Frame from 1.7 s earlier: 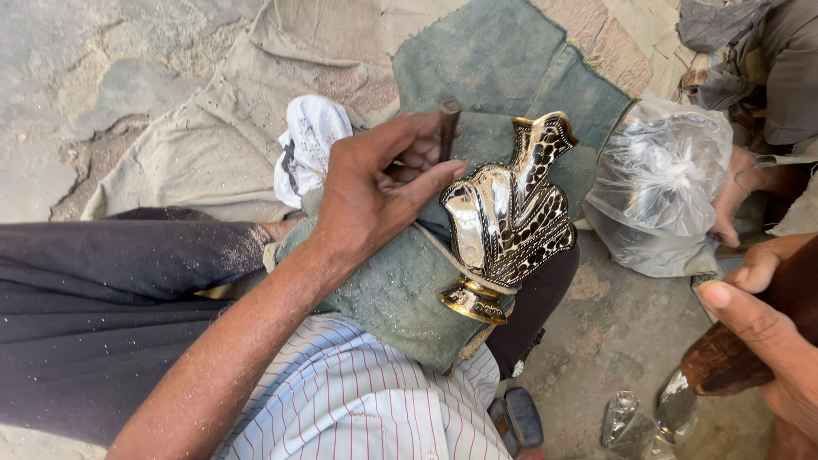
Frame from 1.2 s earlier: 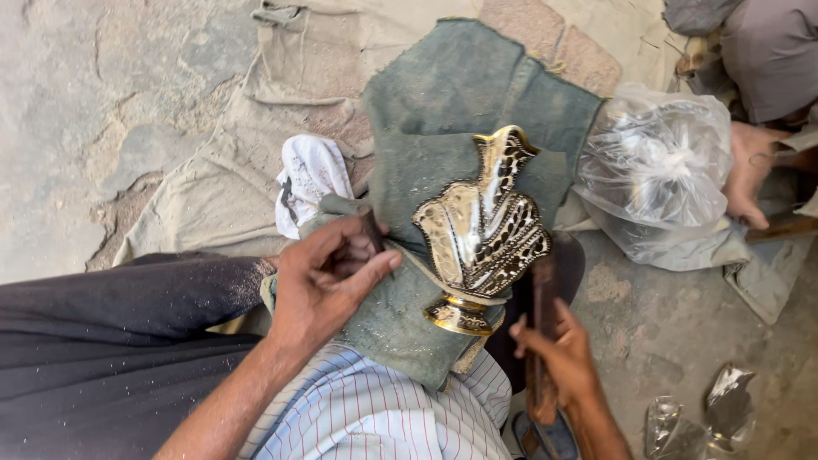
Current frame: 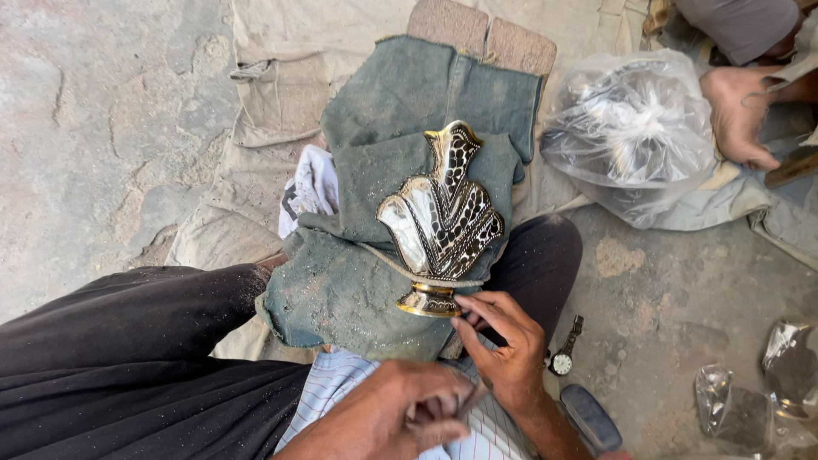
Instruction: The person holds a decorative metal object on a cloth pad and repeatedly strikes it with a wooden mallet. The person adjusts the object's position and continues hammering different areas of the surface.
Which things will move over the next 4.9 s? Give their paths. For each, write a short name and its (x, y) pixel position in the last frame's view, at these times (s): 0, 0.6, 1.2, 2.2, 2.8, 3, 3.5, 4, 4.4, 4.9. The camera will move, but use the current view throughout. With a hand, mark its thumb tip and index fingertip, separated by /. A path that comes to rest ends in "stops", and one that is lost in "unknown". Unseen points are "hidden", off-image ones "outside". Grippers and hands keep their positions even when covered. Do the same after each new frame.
small metal chisel: (470, 401) (401, 273) (512, 266) (499, 259) (500, 259) (503, 264) (505, 270) (508, 276) (509, 282) (513, 288)
wooden mallet stick: hidden hidden (524, 320) (595, 313) (562, 296) (589, 298) (562, 307) (613, 307) (614, 324) (554, 327)
left hand: (467, 437)/(467, 419) (414, 319)/(410, 283) (494, 286)/(515, 254) (487, 276)/(497, 248) (478, 280)/(501, 247) (473, 283)/(502, 248) (479, 280)/(508, 255) (475, 276)/(508, 261) (478, 284)/(511, 267) (480, 270)/(521, 265)
right hand: (455, 322)/(459, 291) (478, 284)/(469, 266) (493, 347)/(499, 314) (554, 358)/(573, 336) (582, 333)/(596, 304) (585, 327)/(599, 310) (579, 331)/(586, 310) (570, 329)/(580, 309) (557, 333)/(569, 325) (554, 340)/(569, 324)

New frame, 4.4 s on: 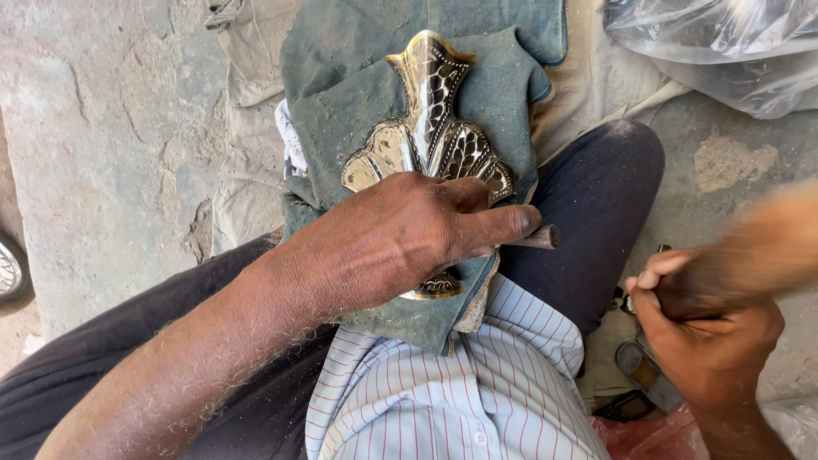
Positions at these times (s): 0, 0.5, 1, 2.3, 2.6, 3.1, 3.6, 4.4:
small metal chisel: (530, 238) (534, 248) (534, 253) hidden (421, 225) (421, 219) (420, 213) (428, 225)
wooden mallet stick: (735, 268) (635, 270) (734, 311) (611, 226) (614, 218) (595, 222) (589, 189) (593, 196)
left hand: (483, 245)/(533, 216) (484, 226)/(547, 212) (473, 232)/(536, 222) (449, 226)/(432, 198) (444, 228)/(426, 216) (445, 227)/(426, 209) (446, 226)/(428, 193) (451, 226)/(437, 197)
right hand: (636, 281)/(656, 270) (635, 287)/(658, 268) (643, 289)/(672, 271) (763, 271)/(746, 192) (769, 244)/(750, 176) (729, 260)/(722, 179) (722, 243)/(730, 169) (733, 234)/(726, 166)

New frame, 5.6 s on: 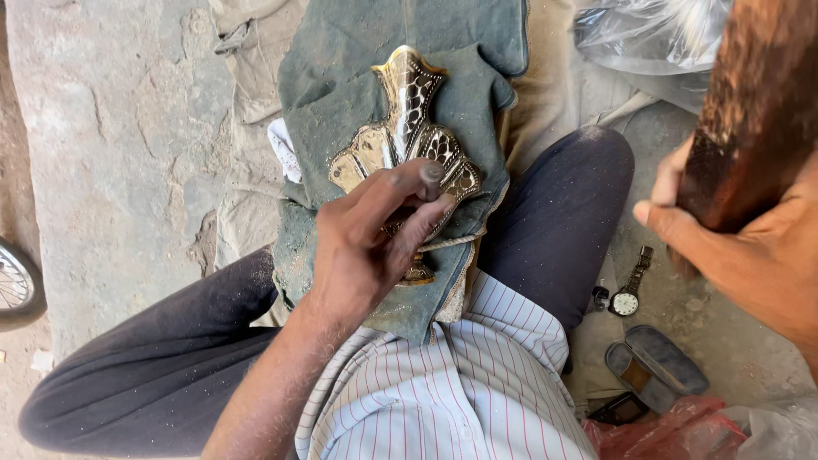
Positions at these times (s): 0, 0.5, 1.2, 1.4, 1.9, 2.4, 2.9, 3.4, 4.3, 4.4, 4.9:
engraved brass vase: (404, 153) (404, 153) (404, 153) (404, 153) (404, 153) (404, 153) (404, 153) (409, 131) (408, 120) stops
small metal chisel: (429, 179) (458, 171) (475, 175) (478, 175) (487, 181) (487, 190) (496, 188) (512, 192) (526, 206) (523, 203) (522, 200)
wooden mallet stick: (748, 128) (606, 175) (608, 189) (597, 188) (684, 145) (607, 233) (655, 209) (691, 233) (648, 253) (646, 249) (665, 238)
left hand: (446, 212)/(434, 173) (457, 204)/(457, 162) (468, 207)/(474, 160) (470, 205)/(477, 160) (468, 211)/(484, 168) (468, 214)/(494, 171) (471, 217)/(494, 168) (490, 220)/(517, 174) (499, 199)/(546, 185) (501, 187)/(546, 178) (494, 187)/(534, 171)
right hand: (657, 189)/(662, 178) (631, 252)/(657, 210) (626, 254)/(654, 229) (619, 246)/(649, 219) (601, 256)/(635, 230) (620, 287)/(647, 268) (621, 285)/(644, 267) (607, 311)/(633, 270) (593, 300)/(612, 284) (595, 296)/(616, 278) (606, 292)/(621, 285)

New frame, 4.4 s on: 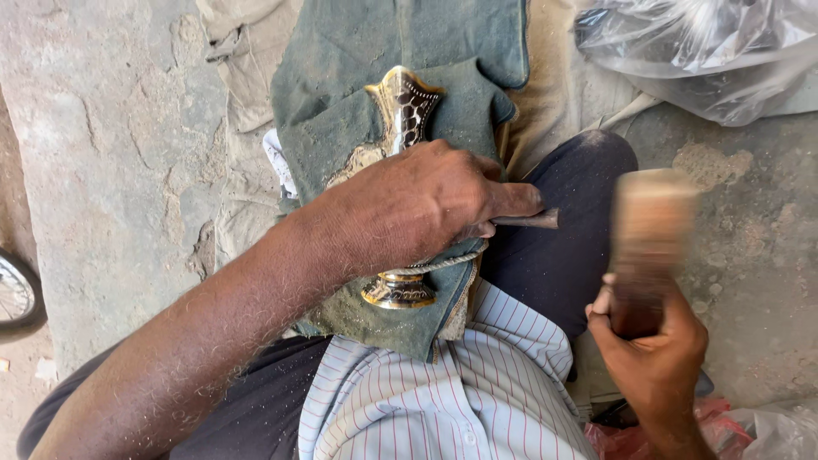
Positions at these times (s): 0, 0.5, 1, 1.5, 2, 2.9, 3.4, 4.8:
small metal chisel: (524, 220) (522, 215) (522, 213) (518, 211) (519, 209) (501, 171) (518, 184) (528, 204)
wooden mallet stick: (648, 259) (667, 248) (721, 255) (726, 250) (717, 240) (749, 236) (722, 220) (727, 237)
left hand: (502, 203)/(548, 194) (494, 203)/(536, 185) (496, 199)/(537, 182) (496, 205)/(539, 180) (492, 218)/(539, 183) (489, 201)/(501, 160) (496, 208)/(523, 168) (497, 202)/(545, 179)
right hand: (595, 306)/(617, 289) (606, 301)/(622, 295) (614, 298)/(629, 283) (621, 295)/(638, 282) (625, 295)/(640, 279) (650, 282)/(669, 273) (642, 266)/(660, 247) (622, 270)/(636, 258)

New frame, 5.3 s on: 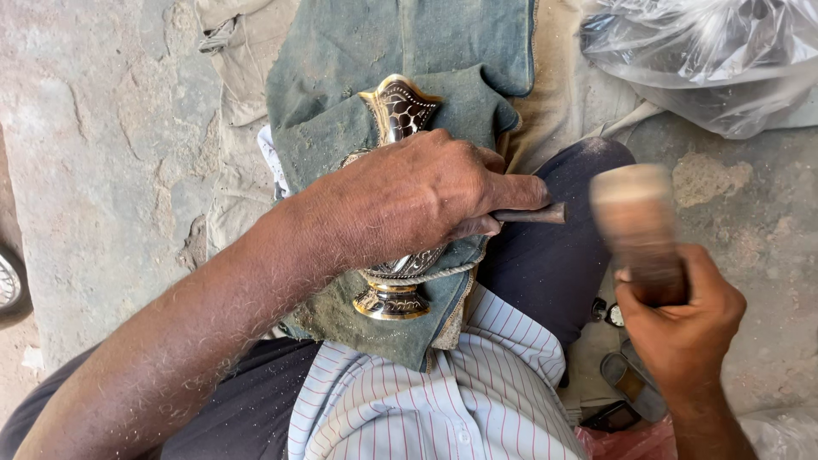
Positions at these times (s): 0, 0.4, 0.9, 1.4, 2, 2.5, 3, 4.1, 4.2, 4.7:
engraved brass vase: (399, 133) (399, 133) (399, 133) (399, 133) (399, 133) (399, 133) (399, 133) (399, 133) (399, 133) (402, 158)
small metal chisel: (529, 215) (532, 217) (513, 163) (526, 168) (516, 180) (482, 161) (470, 171) (521, 220) (524, 213) (495, 195)
wooden mallet stick: (643, 243) (638, 243) (717, 217) (772, 199) (679, 204) (720, 149) (638, 192) (599, 273) (699, 269) (705, 262)
left hand: (501, 205)/(552, 187) (504, 220)/(555, 194) (495, 196)/(505, 158) (503, 196)/(527, 145) (502, 190)/(528, 170) (481, 202)/(477, 160) (475, 202)/(465, 174) (503, 227)/(542, 190) (508, 233)/(541, 190) (492, 225)/(502, 202)
right hand: (620, 276)/(640, 267) (627, 272)/(645, 265) (631, 272)/(649, 253) (656, 252)/(673, 223) (632, 252)/(649, 241) (683, 257)/(704, 194) (696, 239)/(694, 169) (587, 326)/(614, 316) (598, 316)/(624, 305) (604, 305)/(617, 295)

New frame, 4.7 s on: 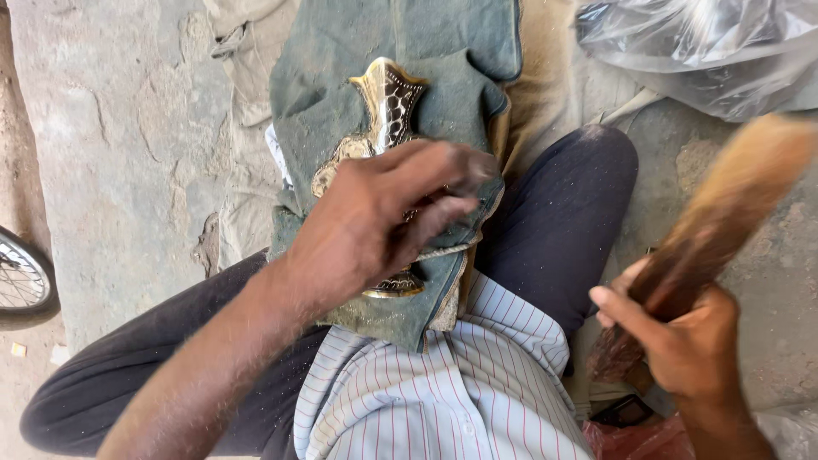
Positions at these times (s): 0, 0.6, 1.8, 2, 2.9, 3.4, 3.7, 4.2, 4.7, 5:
engraved brass vase: (385, 144) (393, 164) stops
small metal chisel: (473, 176) (427, 188) (443, 176) (443, 180) (439, 182) (437, 194) (398, 197) (411, 193) (424, 188) (428, 190)
wooden mallet stick: (700, 247) (604, 192) (601, 186) (653, 138) (597, 195) (599, 184) (585, 188) (567, 205) (692, 114) (622, 121)
left hand: (472, 206)/(480, 183) (439, 209)/(423, 183) (444, 211)/(439, 172) (445, 213)/(443, 174) (449, 223)/(447, 180) (442, 216)/(441, 186) (429, 209)/(401, 199) (428, 224)/(410, 196) (434, 217)/(426, 181) (434, 217)/(429, 180)
right hand: (600, 294)/(613, 283) (712, 244)/(707, 174) (678, 236)/(670, 178) (688, 239)/(683, 185) (675, 244)/(672, 195) (683, 245)/(685, 187) (708, 228)/(699, 160) (689, 237)/(662, 161) (725, 172)/(703, 148) (672, 217)/(672, 170)

